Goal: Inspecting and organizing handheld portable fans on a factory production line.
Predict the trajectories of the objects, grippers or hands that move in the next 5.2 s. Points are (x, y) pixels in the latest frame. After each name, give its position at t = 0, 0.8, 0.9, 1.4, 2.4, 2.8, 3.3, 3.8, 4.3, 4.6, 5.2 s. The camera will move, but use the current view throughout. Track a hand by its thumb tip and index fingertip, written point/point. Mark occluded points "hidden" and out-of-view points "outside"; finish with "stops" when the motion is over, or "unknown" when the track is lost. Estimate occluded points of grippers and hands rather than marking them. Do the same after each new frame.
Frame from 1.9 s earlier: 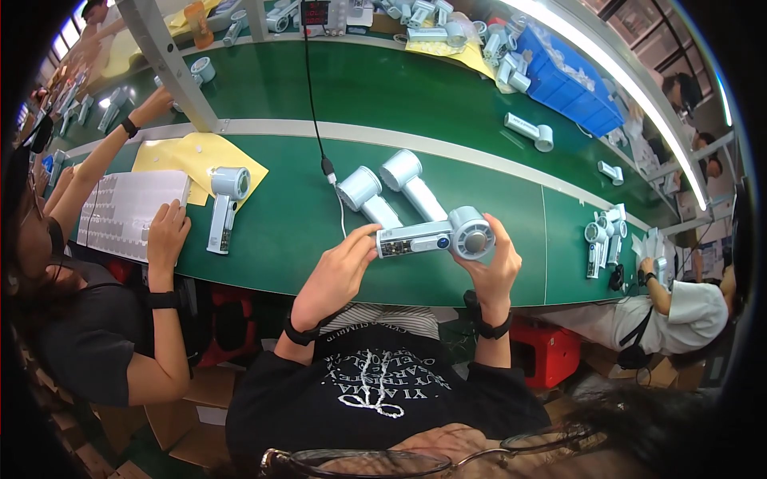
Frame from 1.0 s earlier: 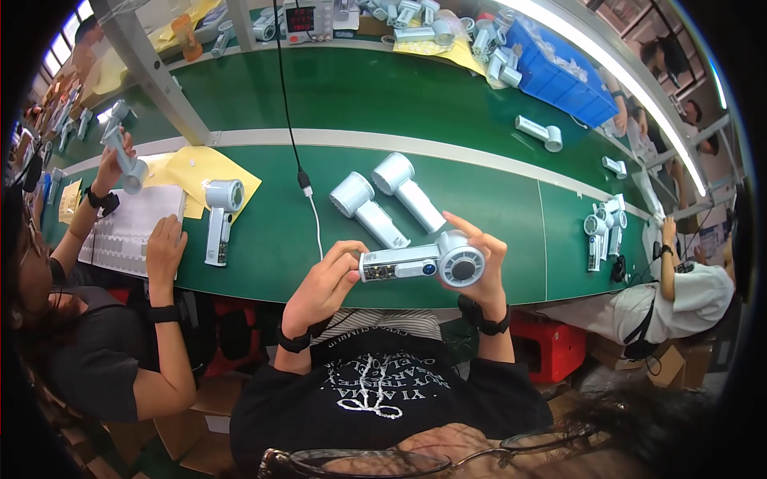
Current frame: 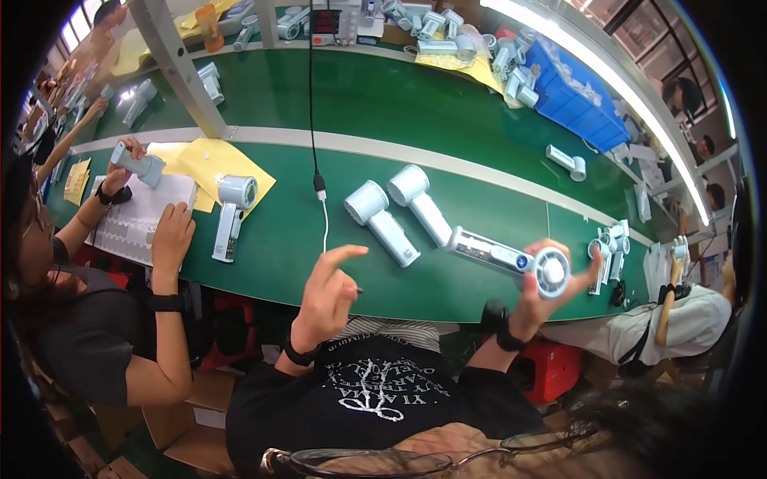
light blue handheld fan: (513, 260) (460, 291) (448, 282) (478, 123) (506, 135) stops
light blue handheld fan: (419, 204) (419, 204) (419, 204) (419, 204) (468, 205) (455, 223) (450, 233) (452, 235) (446, 240) (443, 240) (436, 247)
white charging cable: (326, 225) (337, 247) (337, 245) (326, 230) (325, 230) (340, 240) (349, 239) stops
left hand: (355, 280)/(346, 289) (401, 330)/(407, 309) (399, 328)/(397, 312) (375, 300)/(357, 300) (353, 274)/(357, 281) (383, 284)/(385, 288) (406, 287)/(403, 283) (394, 279)/(392, 283) (393, 286)/(391, 292) (390, 291)/(389, 295) (394, 295)/(392, 269)
right hand: (553, 281)/(577, 229) (444, 324)/(527, 315) (440, 324)/(520, 312) (494, 118)/(513, 121) (446, 225)/(458, 202) (456, 248)/(444, 215) (454, 251)/(438, 219) (426, 259)/(444, 222) (415, 265)/(437, 231) (411, 269)/(434, 230) (402, 284)/(432, 231)

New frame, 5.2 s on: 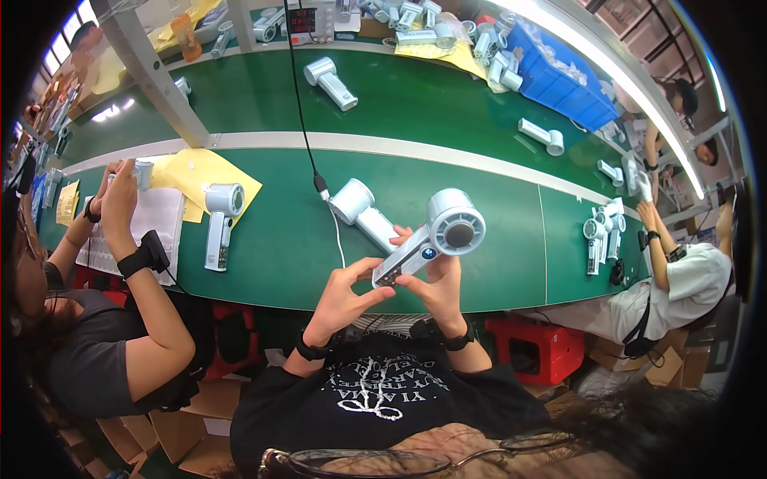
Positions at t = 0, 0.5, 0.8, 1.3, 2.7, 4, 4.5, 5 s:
light blue handheld fan: (429, 239) (437, 285) (440, 277) (507, 269) (560, 139) stops
light blue handheld fan: (330, 83) (330, 83) (330, 83) (330, 83) (416, 89) (408, 200) stops
light blue handheld fan: (182, 87) (182, 87) (182, 87) (182, 87) (182, 87) (270, 87) (315, 91) (438, 211)
white charging cable: (337, 232) (333, 238) (334, 234) (323, 230) (324, 223) (318, 225) (314, 221) (334, 229)
left hand: (390, 291)/(386, 265) (386, 305)/(386, 288) (375, 286)/(364, 290) (319, 273)/(321, 288) (320, 262)/(324, 281) (312, 266)/(314, 278) (326, 265)/(329, 269) (398, 265)/(396, 262)
right hand: (397, 280)/(424, 223) (434, 308)/(472, 250) (435, 295)/(487, 249) (540, 280)/(562, 229) (421, 105)/(436, 92) (288, 101)/(309, 92) (350, 120)/(352, 123) (421, 219)/(408, 207)

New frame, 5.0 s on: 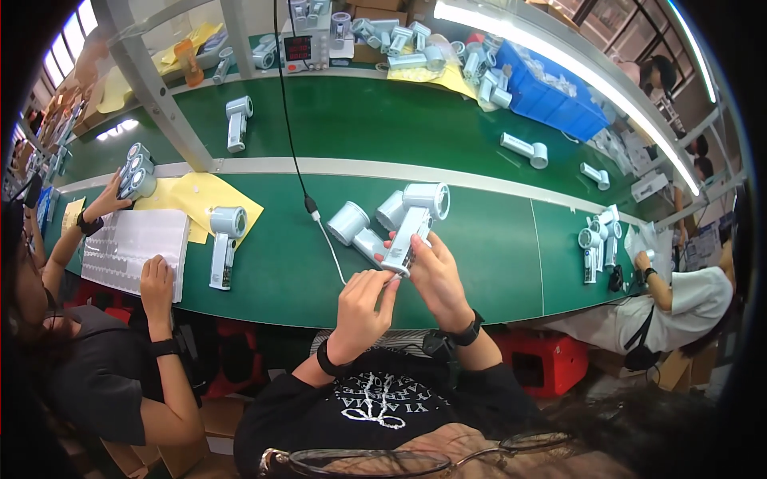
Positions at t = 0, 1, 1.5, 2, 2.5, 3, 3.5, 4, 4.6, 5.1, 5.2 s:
light blue handheld fan: (415, 225) (428, 238) (417, 242) (411, 242) (414, 282) (532, 277) (541, 257) (479, 185) (472, 129) stops
light blue handheld fan: (237, 122) (237, 122) (237, 122) (237, 122) (237, 122) (237, 122) (237, 122) (237, 122) (237, 122) (425, 134) (433, 163)
left hand: (393, 282)/(391, 279) (390, 304)/(381, 299) (391, 313)/(376, 310) (390, 314)/(374, 309) (386, 337)/(372, 331) (366, 324)/(351, 323) (367, 316)/(358, 314) (356, 311)/(345, 310) (348, 298)/(339, 299) (363, 292)/(365, 292) (382, 288)/(383, 286)
right hand: (414, 238)/(402, 227) (391, 275)/(418, 230) (407, 278)/(412, 231) (405, 281)/(405, 237) (442, 315)/(470, 254) (572, 270)/(580, 230) (541, 249)/(514, 210) (504, 177)/(510, 160) (376, 136)/(398, 130) (421, 145)/(425, 143) (439, 166)/(427, 166)

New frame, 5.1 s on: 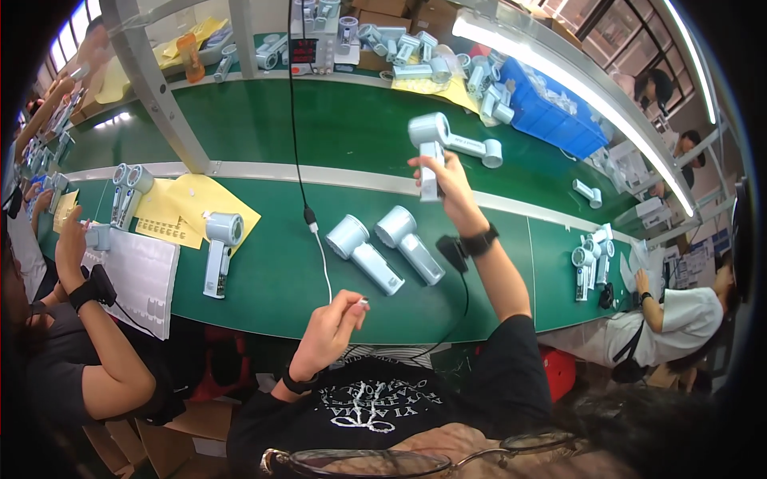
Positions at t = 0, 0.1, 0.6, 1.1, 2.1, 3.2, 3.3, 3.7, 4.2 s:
light blue handheld fan: (429, 152) (441, 189) (453, 298) (456, 283) (451, 292) (526, 296) (503, 273) (461, 287) (434, 310)
white charging cable: (325, 263) (328, 266) (341, 273) (335, 277) (338, 274) (308, 261) (309, 257) (329, 275) (334, 278)
left hand: (359, 308)/(361, 308) (379, 305)/(379, 303) (406, 313)/(402, 309) (394, 314)/(391, 312) (389, 346)/(391, 335) (345, 323)/(335, 329) (347, 317)/(339, 325) (401, 342)/(379, 339) (415, 340)/(412, 318)
right hand: (421, 160)/(425, 157) (439, 183)/(426, 182) (443, 252)/(415, 247) (436, 271)/(435, 248) (439, 317)/(469, 262) (535, 294)/(556, 266) (523, 270)/(547, 254) (500, 280)/(511, 253) (464, 310)/(504, 281)

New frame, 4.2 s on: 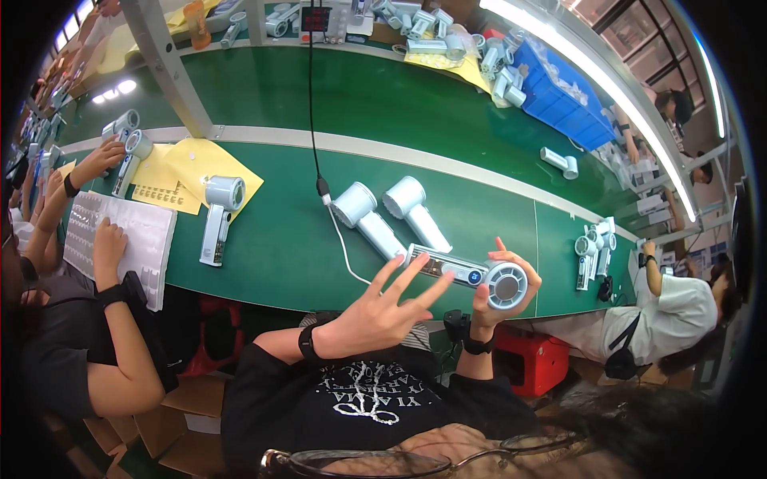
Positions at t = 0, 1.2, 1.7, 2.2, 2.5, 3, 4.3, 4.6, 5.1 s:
light blue handheld fan: (416, 212) (416, 212) (416, 212) (458, 221) (469, 231) (443, 231) (441, 234) (444, 238) (437, 267)
light blue handheld fan: (470, 275) (461, 124) (482, 126) stops
white charging cable: (343, 245) (350, 261) (305, 227) (306, 234) (312, 240) (341, 244) (342, 238) (342, 233) (340, 241)
left hand: (423, 315)/(422, 291) (403, 334)/(384, 327) (319, 274)/(316, 284) (339, 276)/(343, 286) (356, 284)/(357, 294) (401, 296)/(397, 296) (392, 292)/(389, 294) (394, 295)/(388, 291) (384, 310)/(381, 313)
right hand: (477, 286)/(517, 260) (478, 115)/(496, 121) (435, 181)/(445, 158) (439, 242)/(458, 217) (465, 254)/(454, 219) (446, 258)/(432, 224) (421, 263)/(437, 225) (415, 274)/(440, 229) (450, 287)/(472, 209)

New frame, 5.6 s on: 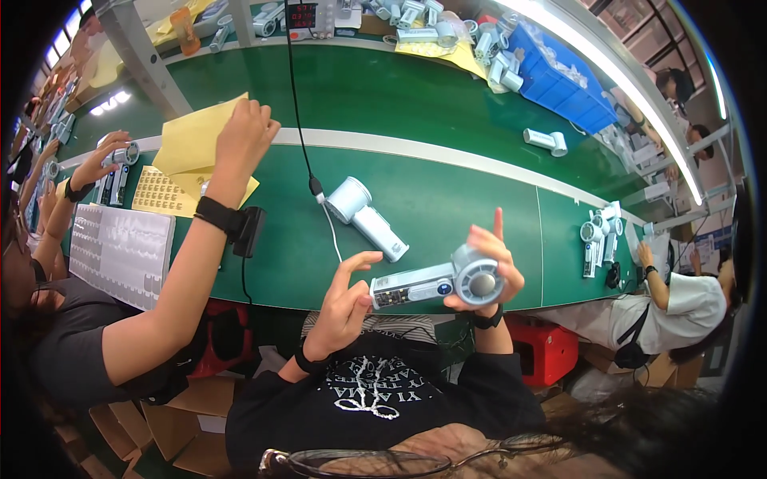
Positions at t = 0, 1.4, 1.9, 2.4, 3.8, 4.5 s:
light blue handheld fan: (364, 217) (364, 217) (364, 217) (364, 217) (433, 236) (438, 243)
light blue handheld fan: (439, 281) (510, 258) (491, 255) (456, 226) (502, 126) (502, 126)
left hand: (376, 293)/(369, 305) (367, 283)/(365, 292) (374, 289)/(365, 294) (400, 297)/(378, 293) (323, 280)/(338, 289) (368, 279)/(369, 288)
right hand: (436, 303)/(505, 261) (518, 236)/(494, 209) (493, 229)/(462, 211) (473, 205)/(498, 177) (431, 256)/(422, 224) (443, 266)/(428, 232)

